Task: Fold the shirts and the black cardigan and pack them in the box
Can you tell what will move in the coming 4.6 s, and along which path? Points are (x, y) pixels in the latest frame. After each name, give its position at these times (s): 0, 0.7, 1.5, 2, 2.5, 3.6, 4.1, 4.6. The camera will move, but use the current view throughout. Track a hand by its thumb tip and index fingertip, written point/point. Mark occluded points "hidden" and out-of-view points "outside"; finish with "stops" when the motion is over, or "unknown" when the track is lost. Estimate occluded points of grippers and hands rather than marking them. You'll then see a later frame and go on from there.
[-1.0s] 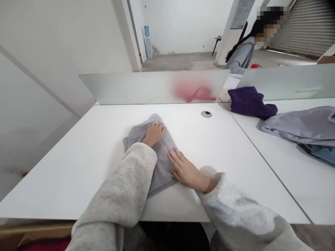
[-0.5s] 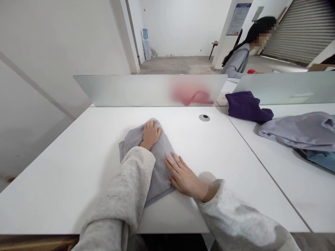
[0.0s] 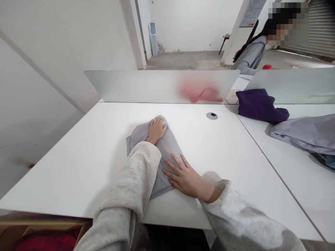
folded light grey shirt: (158, 155) (156, 158) (157, 156) (156, 157) (153, 158) (155, 165) (157, 158) hidden
left hand: (165, 125)/(162, 119) (136, 135)/(133, 138) (132, 136)/(132, 142) (132, 138)/(131, 143) (143, 156)/(138, 145) (137, 150)/(131, 144) (132, 147)/(142, 144) unknown
right hand: (171, 181)/(162, 171) (182, 162)/(177, 150) (184, 162)/(184, 152) (182, 166)/(180, 150) (177, 173)/(173, 155) (156, 136)/(156, 134) (157, 130)/(156, 126) unknown

